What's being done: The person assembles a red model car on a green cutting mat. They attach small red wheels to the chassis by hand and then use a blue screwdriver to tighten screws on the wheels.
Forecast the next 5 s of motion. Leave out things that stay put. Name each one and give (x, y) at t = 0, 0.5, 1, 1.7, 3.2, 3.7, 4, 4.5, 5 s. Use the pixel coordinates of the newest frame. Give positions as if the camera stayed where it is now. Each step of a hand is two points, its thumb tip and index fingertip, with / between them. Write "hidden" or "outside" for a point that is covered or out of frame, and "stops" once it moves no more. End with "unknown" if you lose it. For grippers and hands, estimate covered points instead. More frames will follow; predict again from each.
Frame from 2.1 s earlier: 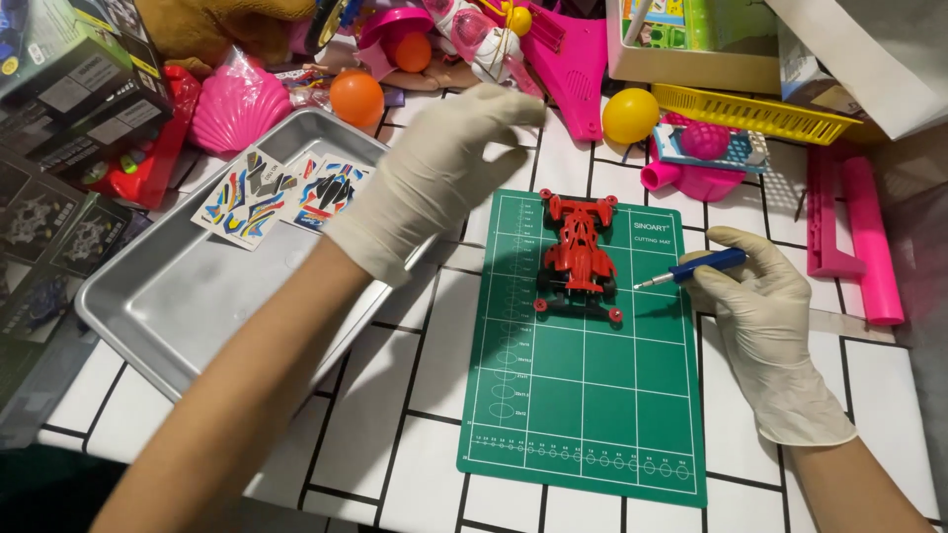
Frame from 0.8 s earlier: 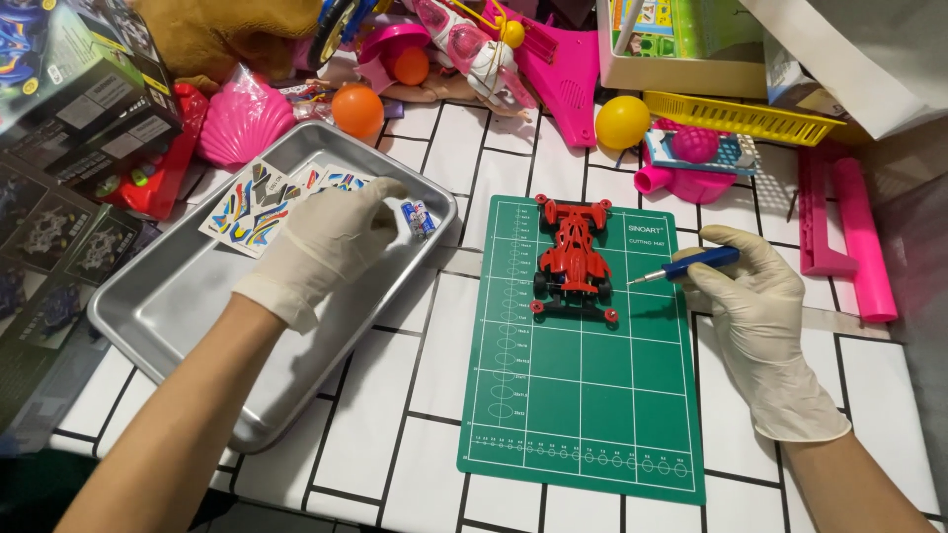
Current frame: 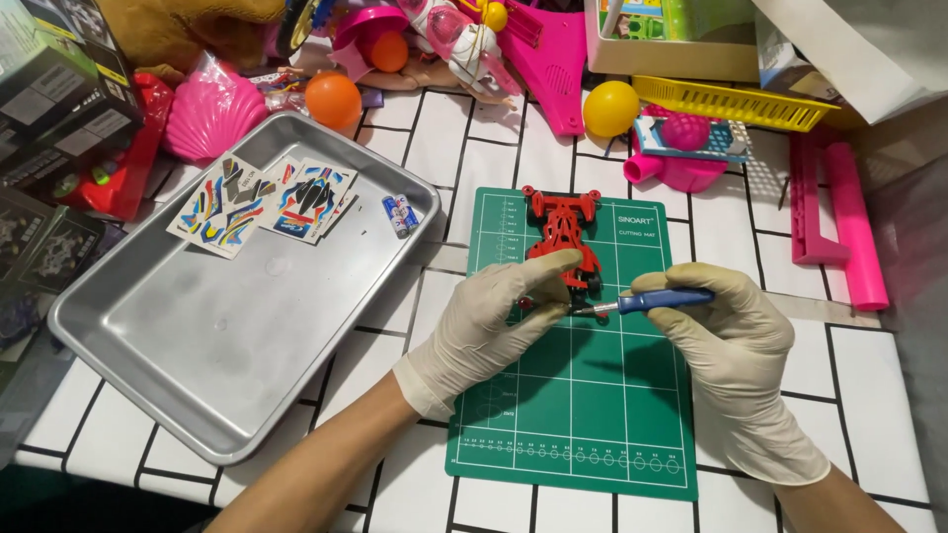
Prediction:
left hand: (569, 303)/(575, 257) (567, 303)/(584, 263) (571, 306)/(584, 267) (550, 290)/(583, 277) (559, 297)/(584, 284) (559, 300)/(584, 284) (567, 297)/(586, 280) (559, 294)/(581, 281) (568, 303)/(583, 284)
right hand: (649, 313)/(674, 273) (647, 313)/(671, 275) (648, 321)/(670, 283) (635, 333)/(671, 287) (635, 330)/(667, 285) (636, 326)/(666, 281) stops

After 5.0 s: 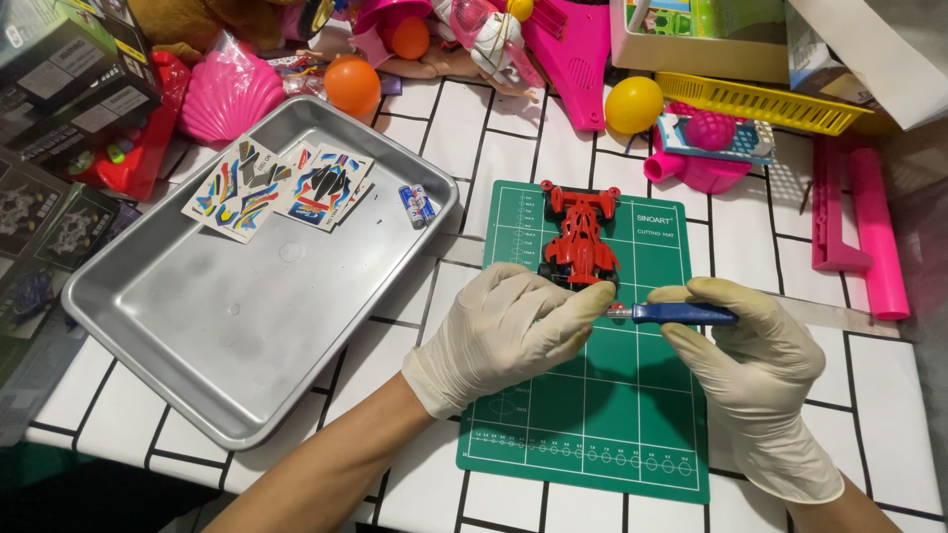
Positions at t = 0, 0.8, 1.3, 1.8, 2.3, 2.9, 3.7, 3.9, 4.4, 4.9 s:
blue screwdriver: (673, 312) (587, 281) (556, 270) (554, 270) (552, 272) (549, 276) (546, 279) (548, 281) (570, 269) (573, 270)
red model car: (581, 244) (581, 244) (570, 233) (567, 233) (567, 232) (568, 233) (571, 234) (569, 236) (566, 238) (561, 239)
left hand: (589, 302)/(608, 283) (524, 251)/(537, 247) (524, 251)/(537, 263) (524, 251)/(539, 264) (514, 265)/(539, 252) (532, 310)/(550, 285) (533, 312)/(551, 294) (545, 311)/(552, 298) (534, 296)/(551, 288) (528, 286)/(527, 274)
right hand: (660, 326)/(694, 283) (582, 300)/(586, 250) (563, 278)/(550, 243) (559, 283)/(547, 247) (557, 284)/(544, 249) (554, 288)/(544, 254) (555, 278)/(542, 257) (553, 289)/(548, 263) (579, 276)/(580, 245) (581, 275)/(582, 249)

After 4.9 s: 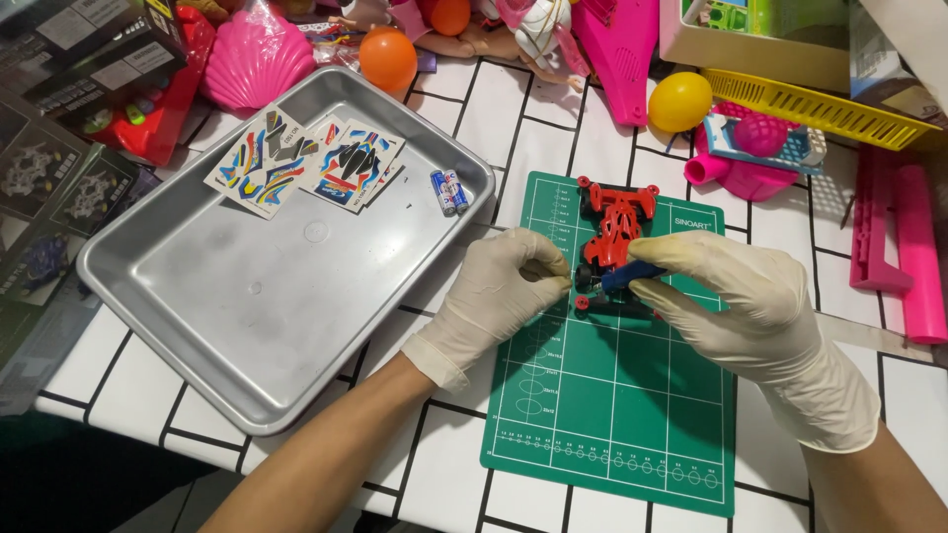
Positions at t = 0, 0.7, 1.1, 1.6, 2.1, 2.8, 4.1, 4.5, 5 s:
blue screwdriver: (625, 275) (633, 274) (615, 285) (612, 288) (605, 293) (627, 280) (616, 274) (615, 274) (610, 281)
left hand: (564, 286)/(565, 273) (559, 288)/(594, 241) (564, 293)/(607, 228) (559, 290)/(606, 235) (563, 284)/(607, 238) (554, 286)/(580, 239) (562, 291)/(587, 293) (580, 307)/(587, 298) (579, 306)/(587, 296)
right hand: (633, 281)/(638, 254) (639, 282)/(654, 256) (627, 289)/(634, 267) (619, 294)/(628, 269) (603, 303)/(614, 278) (622, 288)/(642, 262) (609, 287)/(624, 244) (610, 286)/(622, 247) (609, 295)/(610, 259)

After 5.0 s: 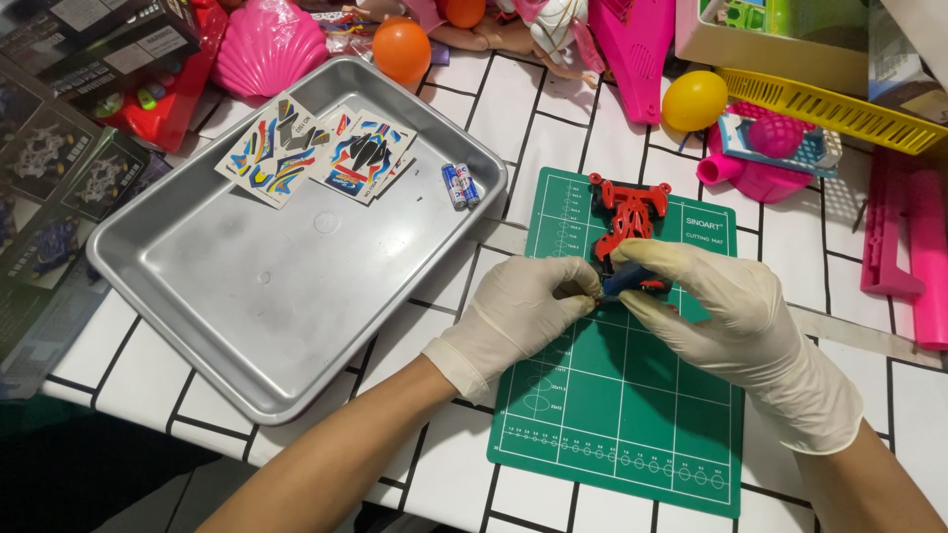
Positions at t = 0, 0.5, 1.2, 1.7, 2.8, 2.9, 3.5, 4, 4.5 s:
blue screwdriver: (625, 278) (619, 281) (615, 286) (614, 289) (615, 296) stops
right hand: (623, 292)/(626, 256) (621, 283)/(624, 258) (627, 277)/(616, 265) stops

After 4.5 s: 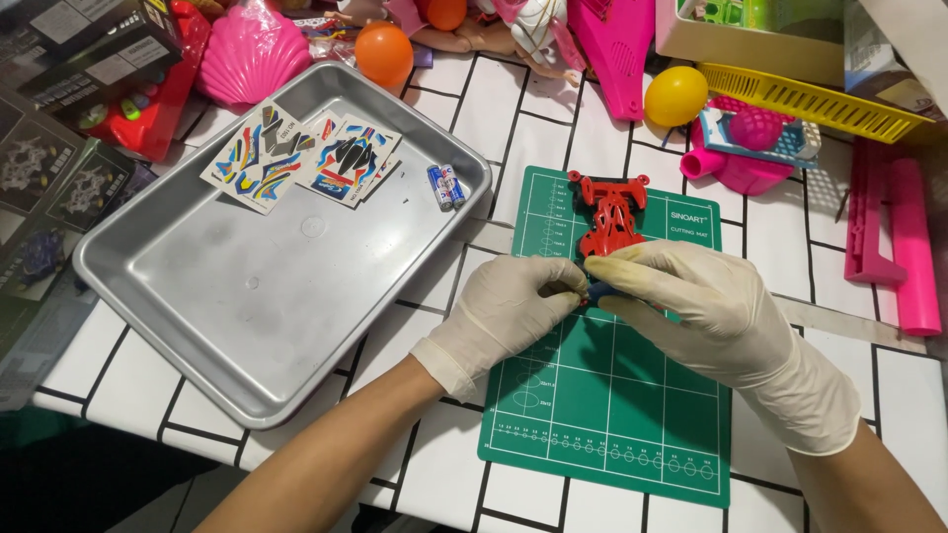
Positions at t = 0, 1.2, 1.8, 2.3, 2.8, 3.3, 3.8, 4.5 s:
blue screwdriver: (598, 290) (642, 275) (701, 262) (730, 254) (738, 248) (693, 260) (665, 271) (653, 281)
left hand: (578, 299)/(584, 292) (579, 298)/(587, 291) (577, 284)/(577, 278) (395, 193)/(394, 166) (425, 182)/(437, 162) (575, 271)/(588, 212) (576, 287)/(589, 215) (581, 286)/(597, 222)
right hand: (602, 293)/(596, 265) (625, 289)/(641, 240) (674, 279)/(708, 224) (717, 265)/(736, 229) (724, 262)/(747, 224) (686, 283)/(701, 232) (659, 292)/(677, 229) (641, 296)/(659, 250)

